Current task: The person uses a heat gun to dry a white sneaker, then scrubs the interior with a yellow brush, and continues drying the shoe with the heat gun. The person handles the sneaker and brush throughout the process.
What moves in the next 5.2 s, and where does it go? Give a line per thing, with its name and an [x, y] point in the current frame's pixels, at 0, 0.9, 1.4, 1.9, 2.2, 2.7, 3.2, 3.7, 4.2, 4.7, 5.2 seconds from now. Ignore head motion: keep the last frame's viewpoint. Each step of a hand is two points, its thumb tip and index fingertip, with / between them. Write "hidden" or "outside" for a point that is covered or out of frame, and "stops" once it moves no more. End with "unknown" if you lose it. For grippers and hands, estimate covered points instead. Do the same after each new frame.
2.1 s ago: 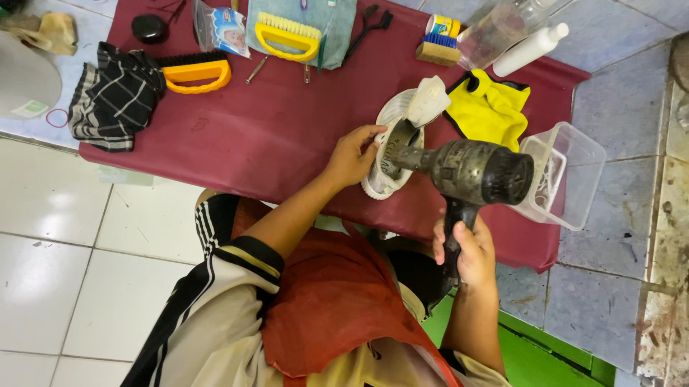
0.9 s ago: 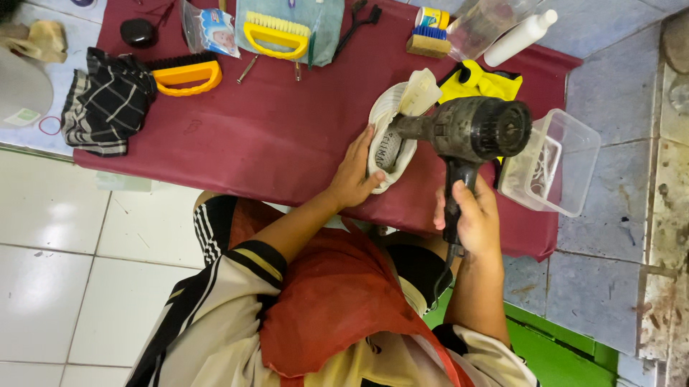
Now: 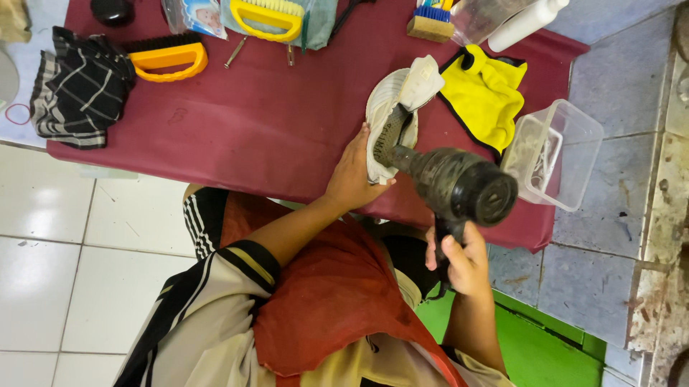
worn grey and black heat gun: [449, 184] [454, 200] [464, 207] [466, 207] [462, 208] [465, 216] [467, 234] [468, 242] [465, 207] [466, 194] [481, 183]
left hand: [394, 187]/[369, 134] [394, 188]/[369, 135] [392, 191]/[368, 134] [357, 197]/[359, 172] [358, 197]/[356, 177] [359, 199]/[359, 179] [360, 199]/[359, 175] [362, 201]/[355, 167] [359, 202]/[349, 164] [357, 196]/[343, 160] [361, 206]/[354, 163]
right hand: [448, 245]/[429, 240] [453, 260]/[433, 260] [459, 266]/[440, 244] [444, 264]/[430, 252] [434, 262]/[428, 258] [434, 266]/[431, 255] [436, 278]/[431, 258] [431, 288]/[428, 273] [429, 260]/[428, 248] [427, 254]/[426, 250] [437, 243]/[433, 242]

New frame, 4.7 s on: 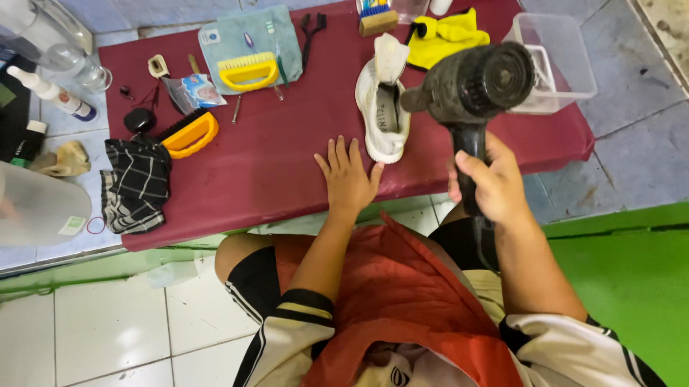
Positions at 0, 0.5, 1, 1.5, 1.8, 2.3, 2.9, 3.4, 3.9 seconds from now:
worn grey and black heat gun: [463, 89] [469, 71] [497, 67] [493, 93] [497, 109] [466, 156] [410, 158] [427, 154] [462, 138]
white sneaker: [384, 102] [384, 102] [384, 102] [384, 102] [383, 105] [356, 112] [346, 111] [343, 110] [339, 115]
left hand: [381, 173]/[354, 147] [389, 178]/[364, 145] [394, 177]/[363, 145] [395, 176]/[364, 144] [418, 163]/[370, 134] [354, 148]/[318, 127] [313, 138]/[293, 124] [302, 140]/[283, 127] [297, 139]/[278, 128]
right hand: [460, 161]/[458, 161] [462, 143]/[459, 148] [492, 134]/[481, 127] [481, 154]/[473, 139] [476, 173]/[473, 153] [449, 213]/[444, 198] [400, 215]/[398, 217] [412, 207]/[406, 204] [447, 195]/[441, 178]

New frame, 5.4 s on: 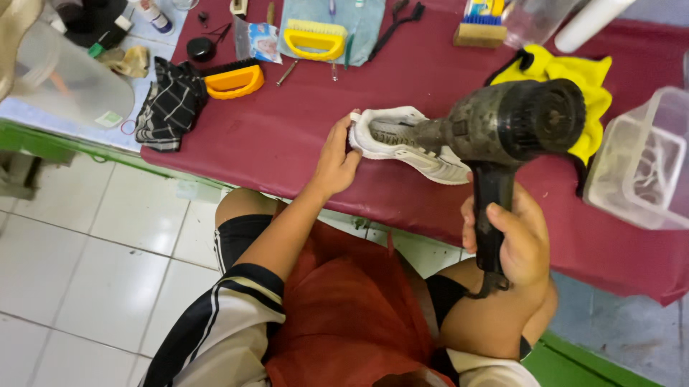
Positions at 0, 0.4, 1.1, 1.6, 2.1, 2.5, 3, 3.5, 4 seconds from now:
worn grey and black heat gun: [491, 127] [499, 129] [504, 131] stops
left hand: [360, 155]/[358, 125] [359, 140]/[360, 125] stops

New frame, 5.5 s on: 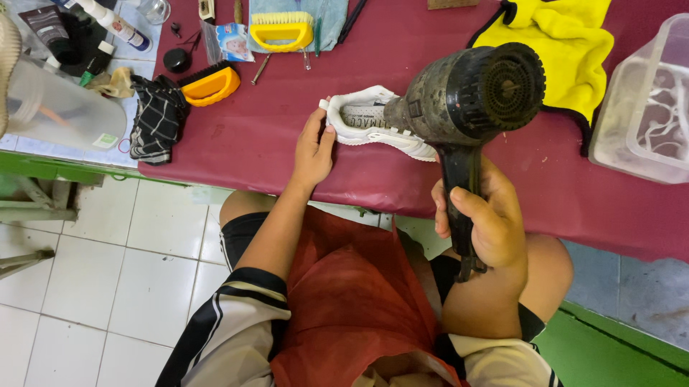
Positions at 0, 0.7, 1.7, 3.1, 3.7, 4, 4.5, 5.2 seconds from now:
worn grey and black heat gun: [456, 102] [457, 110] [89, 310] [327, 227] [504, 115] [521, 107] [444, 130] [430, 140]
white sneaker: [383, 123] [357, 133] [92, 306] [202, 218] [370, 109] [383, 112] [366, 136] [381, 135]
left hand: [333, 132]/[331, 107] [334, 163]/[307, 112] outside/[1, 277] [112, 190]/[150, 147] [312, 103]/[311, 81] [332, 104]/[316, 80] [329, 151]/[317, 130] [359, 164]/[345, 142]
right hand: [453, 198]/[437, 171] [455, 216]/[432, 182] outside/[144, 341] [336, 342]/[330, 287] [493, 217]/[475, 177] [506, 204]/[487, 167] [454, 221]/[433, 201] [443, 226]/[425, 203]

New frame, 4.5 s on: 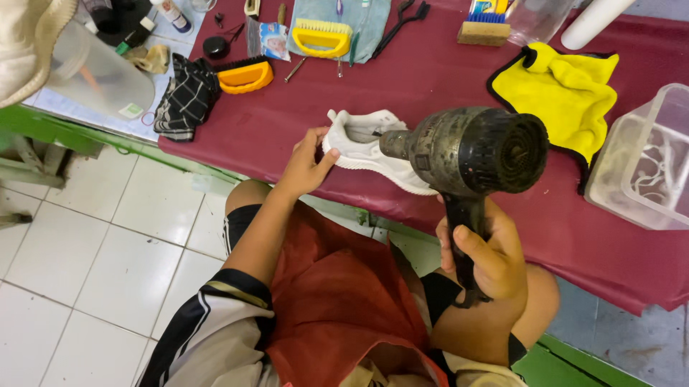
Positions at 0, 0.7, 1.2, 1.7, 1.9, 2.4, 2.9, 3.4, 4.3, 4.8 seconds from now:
worn grey and black heat gun: [458, 153] [443, 159] [445, 149] [448, 147] [447, 147] [467, 149] [482, 150] [466, 147] [468, 149] [473, 154]
white sneaker: [377, 151] [392, 151] [391, 149] [392, 147] [391, 147] [403, 147] [411, 148] [404, 148] [404, 148] [404, 142]
left hand: [340, 158]/[332, 137] [367, 175]/[357, 153] [353, 146]/[358, 141] [355, 145]/[352, 138] [354, 147]/[352, 140] [367, 159]/[371, 141] [381, 177]/[372, 129] [384, 181]/[372, 137] [385, 183]/[369, 142] [389, 185]/[366, 134]
right hand: [457, 234]/[439, 214] [445, 237]/[430, 215] [442, 229]/[427, 205] [443, 223]/[427, 203] [443, 225]/[427, 204] [459, 227]/[443, 207] [470, 227]/[458, 221] [454, 216]/[445, 224] [463, 223]/[457, 233] [464, 230]/[450, 235]

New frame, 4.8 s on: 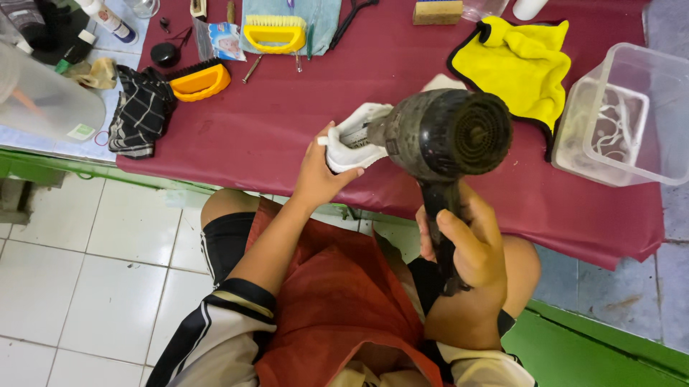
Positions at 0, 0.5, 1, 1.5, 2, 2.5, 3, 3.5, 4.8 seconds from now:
worn grey and black heat gun: [435, 137] [429, 126] [401, 127] [393, 130] [403, 131] [441, 125] [481, 119] [465, 119] [384, 133]
white sneaker: [371, 132] [371, 112] [364, 103] [373, 101] stops
left hand: [362, 178]/[333, 129] [346, 148]/[314, 123] [346, 148]/[315, 123] [343, 151]/[313, 122] stops
right hand: [435, 214]/[423, 221] [426, 202]/[416, 202] [405, 200]/[396, 205] [400, 200]/[387, 216] [402, 200]/[392, 213] [437, 197]/[429, 200] [470, 191]/[455, 181] [459, 192]/[440, 172] [388, 200]/[379, 205]

